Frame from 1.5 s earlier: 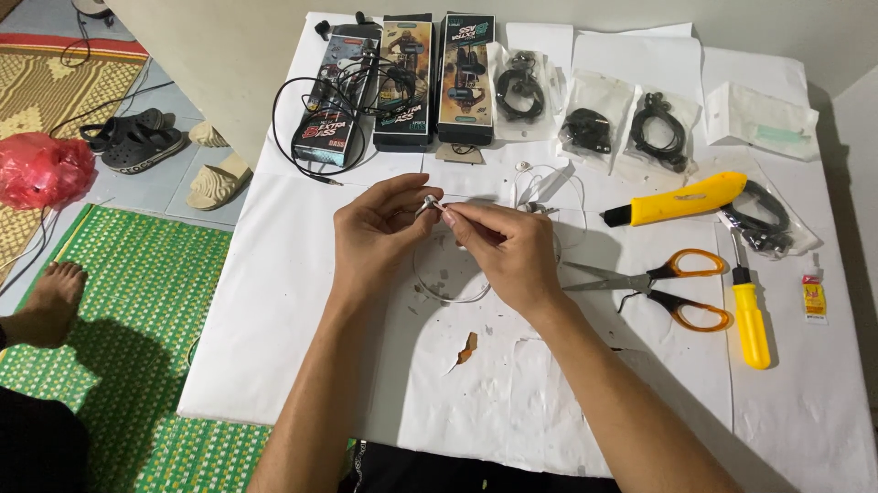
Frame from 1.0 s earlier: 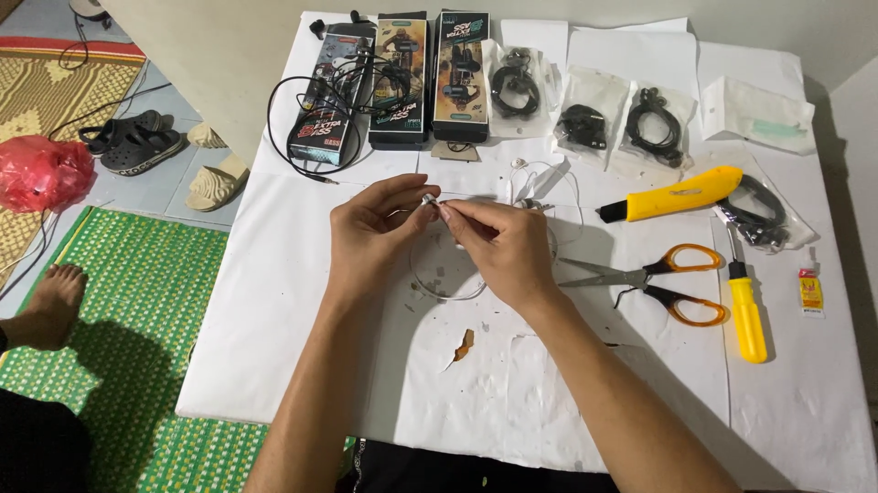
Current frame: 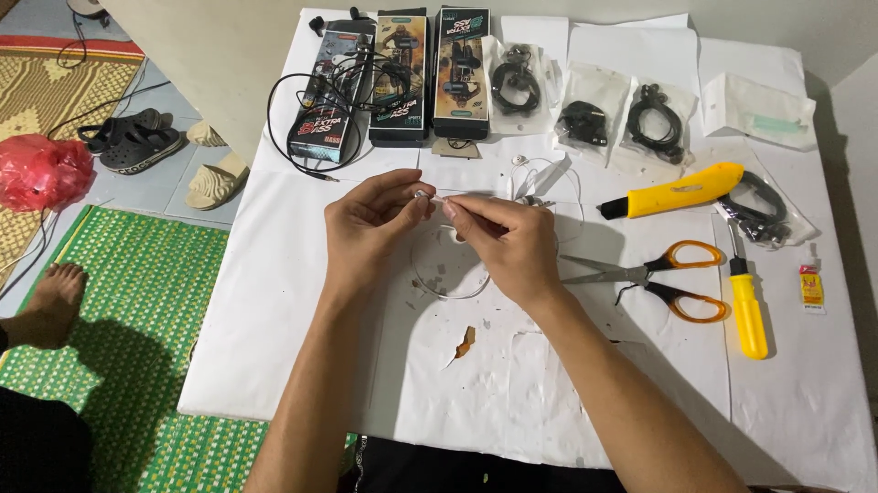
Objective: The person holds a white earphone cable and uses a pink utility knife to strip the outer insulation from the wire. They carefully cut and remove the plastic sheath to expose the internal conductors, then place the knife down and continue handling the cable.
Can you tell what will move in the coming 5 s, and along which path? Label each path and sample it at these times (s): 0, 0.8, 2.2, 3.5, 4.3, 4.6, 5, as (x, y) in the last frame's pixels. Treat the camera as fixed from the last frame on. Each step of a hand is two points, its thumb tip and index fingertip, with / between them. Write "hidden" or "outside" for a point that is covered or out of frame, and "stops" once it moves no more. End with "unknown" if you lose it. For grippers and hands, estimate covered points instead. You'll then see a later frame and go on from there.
white earphone cable: (453, 296) (453, 296) (461, 296) (496, 247) stops
pink utility knife: (453, 211) (452, 217) (480, 203) (553, 227) (523, 217) (546, 220) (570, 226)
left hand: (427, 204)/(417, 174) (433, 211)/(427, 189) (446, 213)/(433, 189) (403, 291)/(403, 267) (401, 338)/(395, 311) (402, 339)/(399, 312) (402, 338)/(403, 311)
right hand: (450, 208)/(443, 199) (449, 213)/(440, 205) (457, 202)/(460, 191) (520, 231)/(524, 214) (499, 227)/(504, 226) (520, 234)/(517, 239) (546, 240)/(541, 244)

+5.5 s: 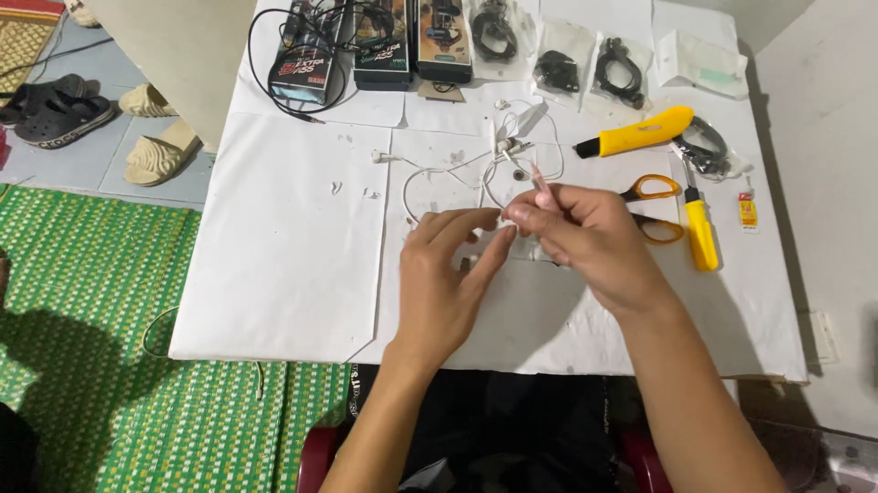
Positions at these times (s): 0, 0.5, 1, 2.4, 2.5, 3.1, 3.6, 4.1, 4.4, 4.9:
pink utility knife: (545, 196) (611, 222) (596, 257) (587, 252) (587, 252) (572, 261) (596, 250) (599, 259) (587, 251) (587, 256)
left hand: (514, 232)/(502, 220) (497, 243)/(492, 241) (491, 254)/(489, 250) (477, 255)/(476, 238) (472, 260)/(475, 238) (461, 260)/(475, 235) (478, 249)/(478, 255) (468, 246)/(470, 247) (519, 211)/(525, 179) (509, 177)/(514, 169)
right hand: (521, 210)/(516, 213) (580, 227)/(578, 223) (568, 248)/(563, 228) (565, 239)/(563, 236) (567, 236)/(563, 235) (551, 255)/(554, 247) (575, 238)/(577, 239) (571, 242)/(585, 262) (561, 247)/(567, 242) (558, 248)/(561, 238)

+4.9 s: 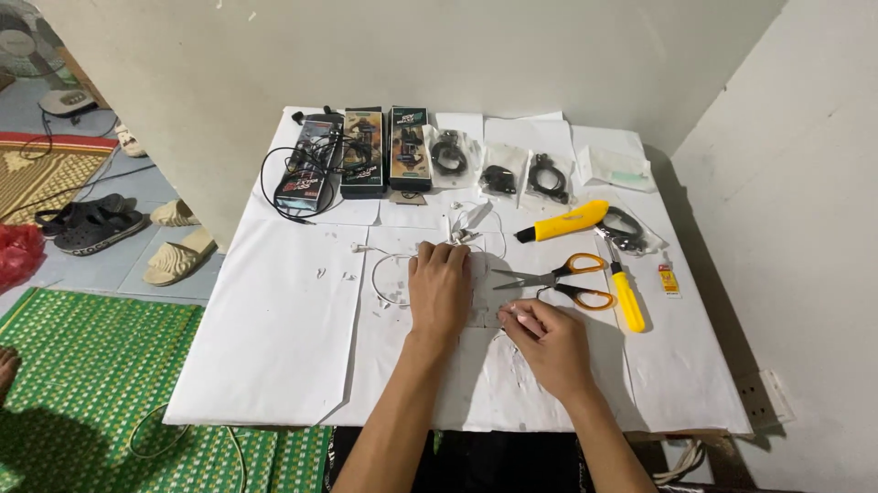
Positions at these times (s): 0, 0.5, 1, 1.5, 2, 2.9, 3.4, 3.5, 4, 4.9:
white earphone cable: (410, 257) (462, 258) (465, 267) (466, 260) (457, 254) (462, 259) (462, 256) (460, 254) (467, 258) (469, 259)
pink utility knife: (527, 322) (529, 322) (528, 320) (494, 259) (479, 259) (478, 264) (484, 267) (483, 269) (485, 273) (484, 262)
left hand: (464, 261)/(468, 255) (455, 247)/(448, 256) (454, 253)/(458, 243) (461, 246)/(467, 243) (444, 244)/(452, 237) (465, 252)/(461, 246) (468, 251)/(464, 249) (466, 248)/(464, 247) (473, 252)/(469, 255) (473, 251)/(472, 249)
right hand: (503, 316)/(505, 308) (503, 317)/(504, 312) (502, 316)/(505, 311) (487, 252)/(481, 241) (479, 260)/(470, 241) (477, 264)/(471, 247) (478, 268)/(474, 250) (477, 269)/(475, 253) (480, 267)/(477, 254) (485, 261)/(477, 293)

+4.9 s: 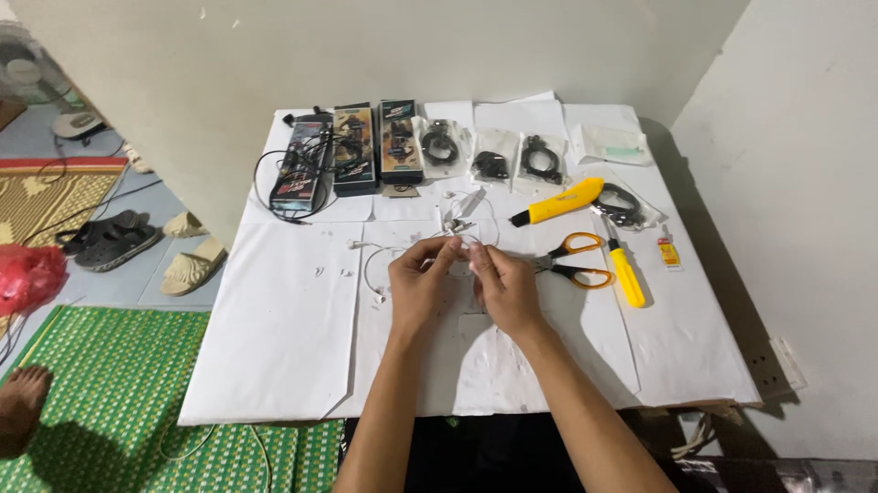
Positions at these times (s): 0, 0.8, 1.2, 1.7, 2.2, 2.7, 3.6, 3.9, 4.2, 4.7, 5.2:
pink utility knife: (471, 248) (466, 251) (478, 257) (483, 262) (478, 263) (477, 258) (482, 252) (474, 254) (471, 256) (470, 245) (470, 249)
left hand: (459, 238)/(459, 237) (445, 237)/(457, 235) (445, 237)/(454, 234) (436, 233)/(452, 243) (447, 235)/(453, 248) (457, 243)/(465, 251) (471, 248)/(467, 237) (453, 238)/(456, 233) (456, 241)/(457, 239) (450, 241)/(446, 231) (461, 248)/(449, 240)
right hand: (471, 247)/(466, 280) (471, 250)/(460, 252) (463, 255)/(463, 241) (460, 258)/(461, 249) (461, 261)/(455, 252) (461, 254)/(460, 242) (469, 254)/(472, 235) (468, 253)/(469, 236) (459, 254)/(460, 242) (473, 244)/(461, 242) (467, 249)/(453, 232)

